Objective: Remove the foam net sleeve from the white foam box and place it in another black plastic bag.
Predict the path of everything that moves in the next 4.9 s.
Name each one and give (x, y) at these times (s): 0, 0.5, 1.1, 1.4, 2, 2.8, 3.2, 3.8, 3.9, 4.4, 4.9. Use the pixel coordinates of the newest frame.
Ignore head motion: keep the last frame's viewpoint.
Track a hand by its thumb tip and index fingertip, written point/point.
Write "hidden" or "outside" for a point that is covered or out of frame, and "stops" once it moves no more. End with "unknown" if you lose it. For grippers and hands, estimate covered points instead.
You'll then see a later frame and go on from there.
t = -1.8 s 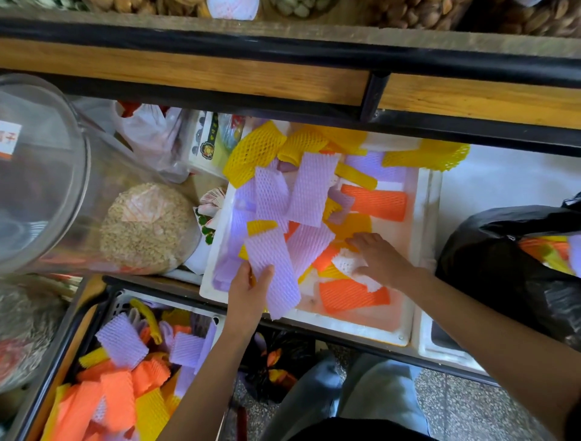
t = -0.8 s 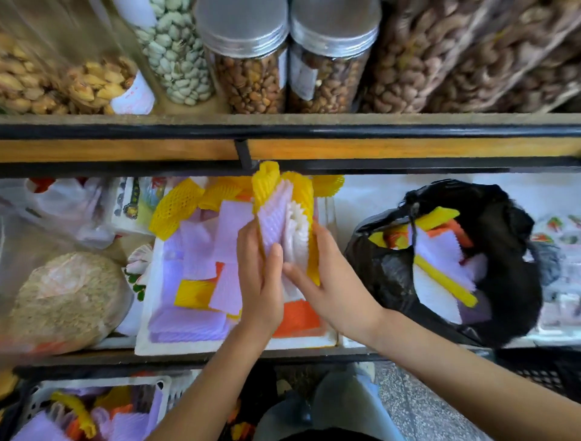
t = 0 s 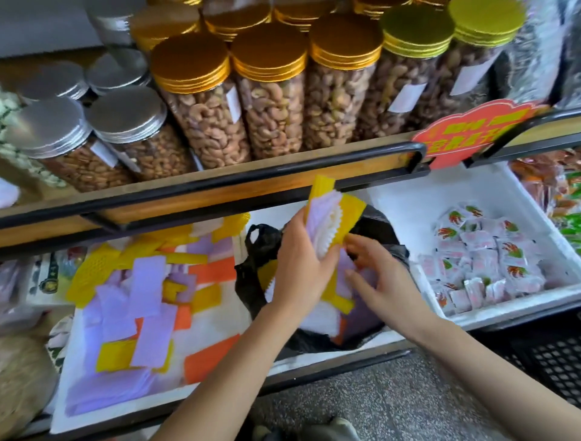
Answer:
black plastic bag: (318, 282) (321, 280) (215, 308) stops
bunch of purple, white and yellow foam sleeves: (329, 218) (368, 250) (389, 272) (363, 281) (363, 281) hidden hidden hidden hidden hidden hidden
white foam net sleeve: (330, 229) (367, 255) (397, 271) (376, 296) (376, 296) hidden hidden hidden hidden hidden hidden
orange foam net sleeve: (211, 359) (211, 359) (211, 359) (211, 359) (211, 359) (208, 327) (195, 335) (55, 410) (40, 422) (74, 396) outside
purple foam net sleeve: (154, 336) (154, 336) (154, 336) (154, 336) (154, 336) (153, 345) (174, 356) (18, 431) outside (79, 429) hidden
long purple foam net sleeve: (147, 286) (147, 286) (147, 286) (147, 286) (147, 286) (147, 286) (147, 286) (147, 286) (139, 329) (88, 375) outside
folded purple foam net sleeve: (109, 390) (109, 390) (109, 390) (109, 390) (109, 390) (109, 390) (109, 390) (109, 390) (109, 390) (102, 391) (94, 393)
left hand: (340, 244)/(309, 207) (368, 263)/(358, 226) (389, 258)/(382, 235) (301, 238)/(303, 225) (137, 364)/(135, 345) (160, 357)/(146, 356) (178, 343)/(184, 346) (46, 424)/(47, 429) (37, 430)/(33, 439) (69, 402)/(72, 409) outside
right hand: (350, 269)/(351, 232) (414, 214)/(429, 225) (421, 221)/(432, 205) (341, 225)/(342, 210) (223, 355)/(207, 336) (214, 326)/(218, 320) (189, 344)/(198, 331) (139, 366)/(126, 353) (149, 351)/(132, 335) (93, 364)/(98, 351) (92, 404)/(99, 376)

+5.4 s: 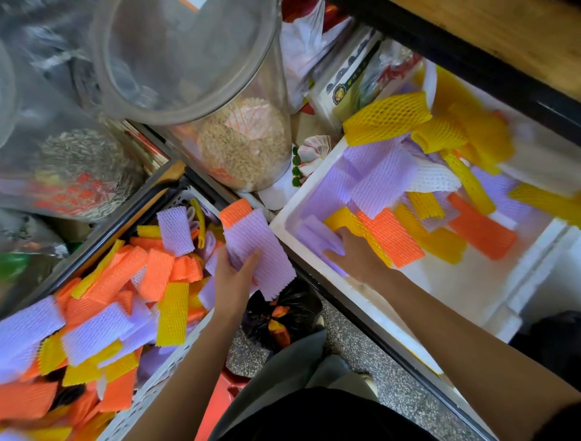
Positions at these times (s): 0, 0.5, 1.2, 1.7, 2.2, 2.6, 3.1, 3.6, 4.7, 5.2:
black plastic bag: (552, 346) (552, 346) (552, 346) (552, 346) (552, 346) (552, 346) (552, 346) (561, 334) outside outside
orange foam net sleeve: (236, 214) (277, 206) (274, 199) (298, 201) (354, 205) outside hidden hidden outside outside
long purple foam net sleeve: (261, 254) (310, 271) (302, 253) (326, 257) (398, 291) outside hidden hidden outside outside
folded purple foam net sleeve: (321, 241) (300, 239) (284, 230) (308, 232) (385, 265) hidden hidden hidden hidden hidden
purple foam net sleeve: (385, 181) (385, 181) (383, 172) (383, 244) (455, 278) hidden outside hidden hidden hidden
orange foam net sleeve: (390, 237) (390, 237) (390, 237) (390, 237) (463, 266) hidden outside outside stops
left hand: (259, 250)/(247, 249) (313, 251)/(293, 242) (302, 242)/(277, 227) (331, 245)/(299, 229) (405, 280)/(371, 253) unknown
right hand: (324, 249)/(333, 237) (315, 272)/(309, 253) (390, 185)/(398, 186) (386, 251)/(403, 243) (450, 293)/(471, 274) unknown

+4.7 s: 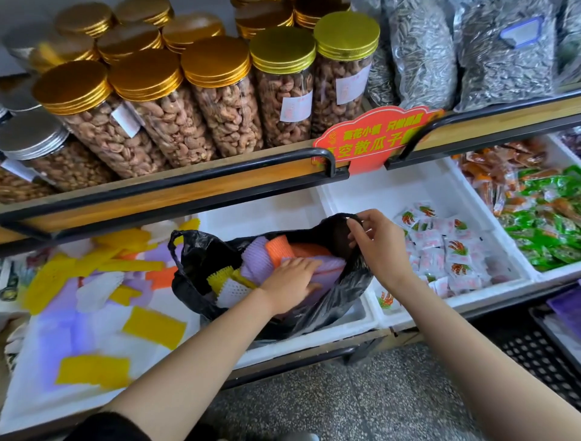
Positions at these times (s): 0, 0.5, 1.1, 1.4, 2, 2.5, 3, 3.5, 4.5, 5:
long purple foam net sleeve: (313, 273) (305, 288) stops
yellow foam net sleeve: (93, 371) (93, 371) (93, 371) (93, 371) (60, 361) (43, 377) (18, 398) (12, 355) outside (46, 327)
yellow foam net sleeve: (154, 327) (154, 327) (154, 327) (154, 327) (110, 327) (54, 398) (41, 419) (38, 421) (31, 427) hidden
white foam net sleeve: hidden hidden (134, 347) (134, 347) (134, 347) (134, 347) (109, 366) (43, 388) (18, 406) (62, 361)
long purple foam net sleeve: (62, 341) (62, 341) (62, 341) (62, 341) (62, 341) (62, 341) (62, 341) (62, 341) (80, 361) (97, 394)
white foam net sleeve: (99, 291) (99, 291) (99, 291) (99, 291) (99, 291) (99, 291) (99, 291) (99, 291) (94, 299) (98, 321)
left hand: (320, 280)/(321, 258) (252, 279)/(260, 263) (57, 396)/(67, 374) (82, 371)/(95, 344) (62, 358)/(57, 367) (56, 371)/(52, 368) (25, 397)/(25, 393) (22, 385)/(24, 379) outside/(15, 400) (60, 356)/(70, 346)
right hand: (350, 220)/(353, 223) (283, 243)/(281, 229) (152, 340)/(144, 321) (162, 332)/(162, 308) (120, 330)/(124, 315) (90, 367)/(97, 346) (109, 353)/(120, 342) (39, 379)/(52, 369) (82, 360)/(101, 344) (96, 387)/(111, 370)

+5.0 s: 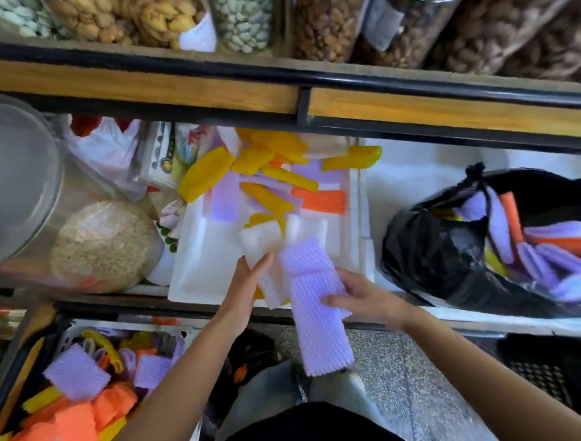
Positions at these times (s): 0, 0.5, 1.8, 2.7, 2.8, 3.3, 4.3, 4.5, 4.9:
black plastic bag: (481, 246) (481, 246) (503, 248) (557, 249) (555, 248) (385, 230) stops
yellow foam net sleeve: (264, 221) (413, 262) (485, 250) (485, 250) (485, 250) (485, 250) hidden hidden hidden
white foam net sleeve: (266, 259) (383, 293) (557, 236) hidden hidden hidden hidden hidden hidden
long purple foam net sleeve: (316, 306) (441, 376) outside (465, 226) (470, 224) (519, 232) hidden hidden hidden
white foam net sleeve: (306, 231) (435, 293) hidden (523, 205) (523, 205) (523, 205) hidden hidden hidden
white foam net sleeve: hidden hidden hidden hidden hidden hidden (250, 251) (242, 256) (258, 265)
yellow and purple foam sleeve pair: (268, 199) (268, 199) (268, 199) (268, 199) (268, 199) (268, 199) (272, 199) (289, 221) (281, 232)
left hand: (281, 257)/(278, 248) (422, 321)/(399, 295) (511, 208)/(494, 176) (472, 207)/(480, 208) (465, 208)/(476, 200) (294, 243)/(289, 231) (241, 252)/(236, 251) (236, 259)/(230, 254) (251, 261)/(244, 257)
right hand: (319, 300)/(314, 284) (453, 369)/(437, 352) outside (481, 243)/(462, 224) (484, 239)/(472, 216) (358, 218)/(350, 206) (290, 221)/(300, 211) (300, 247)/(314, 232) (290, 248)/(301, 229)

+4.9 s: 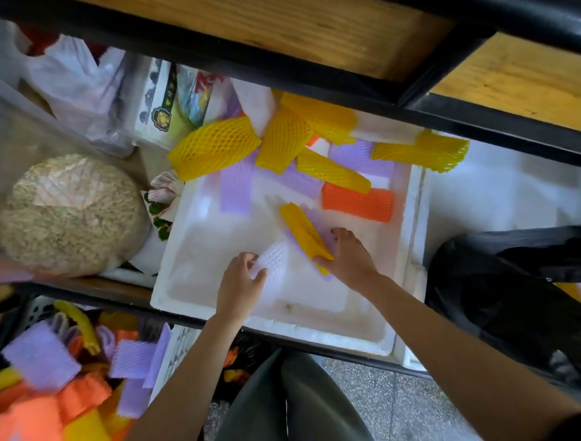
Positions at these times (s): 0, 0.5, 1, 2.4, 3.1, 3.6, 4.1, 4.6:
white foam net sleeve: (270, 270) (273, 275) (273, 306) hidden hidden hidden hidden hidden
yellow and purple foam sleeve pair: (307, 237) (304, 246) (269, 263) (245, 256) (203, 250) (207, 240) (285, 228) outside
orange foam net sleeve: (358, 202) (358, 202) (358, 202) (284, 268) (268, 305) (262, 291) (318, 299) outside
narrow yellow foam net sleeve: (333, 171) (333, 171) (333, 171) (306, 230) (246, 265) (247, 253) (310, 243) outside
purple foam net sleeve: (300, 180) (300, 180) (300, 180) (300, 180) (300, 180) (288, 208) (338, 237) outside
left hand: (262, 265)/(254, 256) (266, 249)/(270, 254) (273, 257)/(257, 259) (281, 261)/(256, 255) (241, 264)/(213, 253) (245, 252)/(211, 246) (327, 254)/(292, 223) outside
right hand: (314, 256)/(331, 231) (310, 266)/(309, 253) (322, 223)/(332, 196) (312, 247)/(310, 241) (282, 216)/(298, 181) (309, 227)/(305, 205) (325, 281)/(342, 237) outside

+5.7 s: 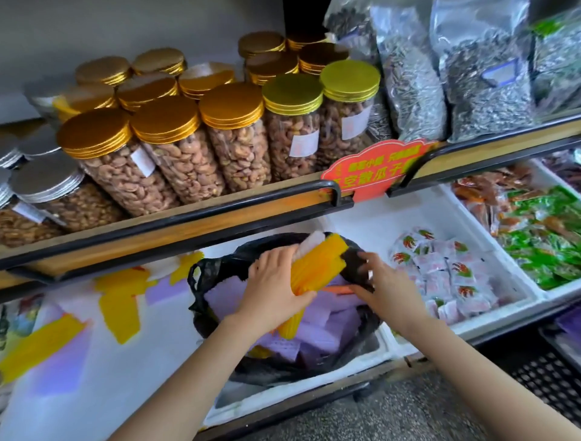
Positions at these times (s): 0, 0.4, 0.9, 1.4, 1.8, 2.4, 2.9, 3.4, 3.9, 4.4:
black plastic bag: (283, 309) (284, 307) (285, 310) (287, 310) (301, 308) (366, 297) stops
yellow and purple foam sleeve pair: (313, 268) (340, 280) (349, 298) (338, 298) (343, 295) (343, 295) hidden hidden hidden hidden
orange foam net sleeve: hidden hidden (341, 292) (308, 291) (280, 290) (233, 288) hidden hidden hidden hidden
narrow yellow foam net sleeve: (322, 255) (346, 271) (354, 279) (349, 281) (348, 279) (348, 279) hidden hidden hidden hidden
wide yellow foam net sleeve: (40, 347) (40, 347) (40, 347) (40, 347) (40, 347) (40, 347) (40, 347) (52, 337) (61, 363) outside
yellow foam net sleeve: (120, 316) (120, 316) (120, 316) (120, 316) (120, 316) (120, 316) (120, 316) (123, 318) (77, 354) (19, 404)
left hand: (315, 286)/(298, 238) (330, 288)/(322, 251) (340, 304)/(338, 256) (323, 287)/(331, 275) (314, 288)/(322, 264) (84, 368)/(97, 354) (30, 384)/(27, 357) (27, 365)/(29, 359) (54, 374)/(57, 367) outside
right hand: (353, 285)/(357, 258) (375, 243)/(381, 253) (384, 248)/(385, 253) (369, 243)/(369, 246) (374, 260)/(376, 249) (143, 327)/(142, 320) (121, 341)/(120, 316) (127, 338)/(129, 323) (85, 363)/(85, 352) (64, 374)/(71, 356)

